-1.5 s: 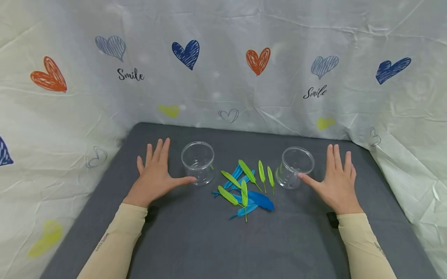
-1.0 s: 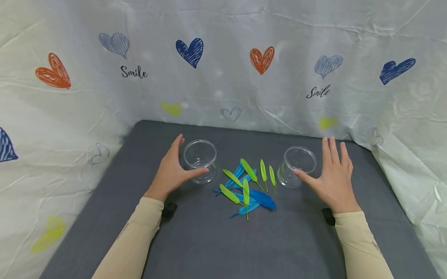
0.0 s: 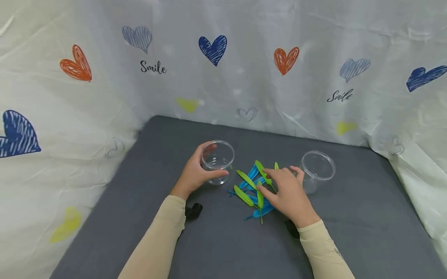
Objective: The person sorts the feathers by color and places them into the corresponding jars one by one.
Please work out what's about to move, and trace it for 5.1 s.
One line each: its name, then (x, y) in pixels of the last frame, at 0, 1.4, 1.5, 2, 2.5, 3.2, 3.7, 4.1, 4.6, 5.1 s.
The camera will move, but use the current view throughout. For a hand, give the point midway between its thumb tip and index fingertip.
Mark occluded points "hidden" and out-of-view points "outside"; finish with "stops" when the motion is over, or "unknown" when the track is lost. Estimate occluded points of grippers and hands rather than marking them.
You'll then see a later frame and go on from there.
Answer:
green feather: (247, 179) (246, 181) (246, 181) (249, 175) (251, 173) (254, 157) (233, 155) (226, 157) (221, 159) (220, 167)
right hand: (245, 178) (251, 196) (252, 195) (256, 189) (259, 184) (267, 165) (245, 157) (236, 156) (222, 157) (217, 156)

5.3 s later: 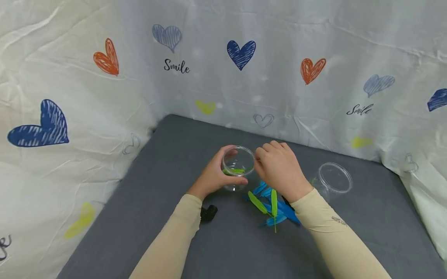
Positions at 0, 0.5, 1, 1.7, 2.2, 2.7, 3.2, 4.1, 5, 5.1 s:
green feather: (275, 205) (275, 205) (275, 205) (274, 202) (270, 202) (273, 195) (274, 184) (265, 164) (248, 158) (247, 160)
right hand: (244, 160) (263, 174) (266, 201) (262, 221) (264, 220) (273, 212) (273, 201) (272, 177) (253, 162) (251, 161)

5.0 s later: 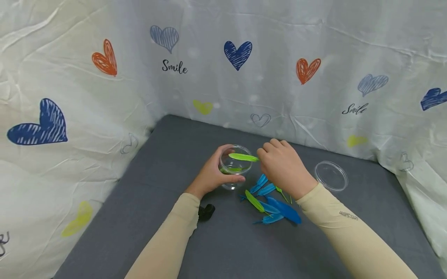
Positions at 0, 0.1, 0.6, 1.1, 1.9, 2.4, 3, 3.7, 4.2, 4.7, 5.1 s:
green feather: (244, 157) (244, 159) (235, 159) (234, 160) (235, 167) stops
green feather: (255, 201) (255, 201) (255, 201) (255, 201) (255, 201) (255, 201) (255, 201) (256, 201) (265, 188) (267, 173) (262, 164)
right hand: (250, 161) (247, 160) (234, 156) (231, 157) (248, 161) (258, 190) (255, 208) (257, 208) (266, 197) (272, 182) (267, 171)

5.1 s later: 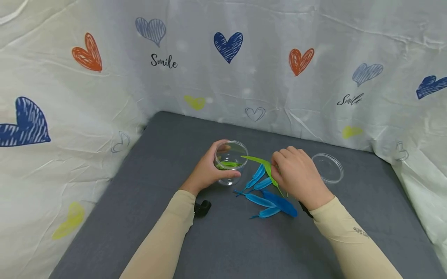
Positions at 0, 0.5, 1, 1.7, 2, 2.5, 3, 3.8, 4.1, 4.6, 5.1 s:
green feather: (256, 160) (241, 151) (234, 150) (230, 151) (229, 161) stops
right hand: (261, 166) (247, 156) (237, 153) (227, 151) (227, 151) (243, 154) (260, 173) (265, 189) (266, 190) stops

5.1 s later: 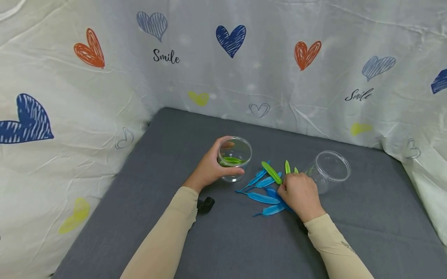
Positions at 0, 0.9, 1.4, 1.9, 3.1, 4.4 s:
green feather: (272, 173) (273, 171) (273, 167) (274, 157) (239, 153) (235, 160)
right hand: (273, 188) (275, 183) (275, 177) (278, 168) (245, 152) (235, 151)

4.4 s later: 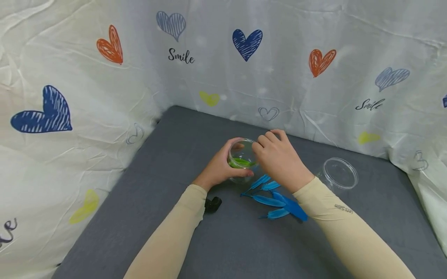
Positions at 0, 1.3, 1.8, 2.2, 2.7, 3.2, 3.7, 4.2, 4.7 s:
green feather: (297, 174) (297, 174) (297, 174) (297, 177) (291, 176) (290, 177) (293, 174) (293, 172) (287, 165)
right hand: (244, 152) (285, 187) (283, 196) (284, 196) (286, 195) (287, 195) (289, 195) (292, 191) (290, 182)

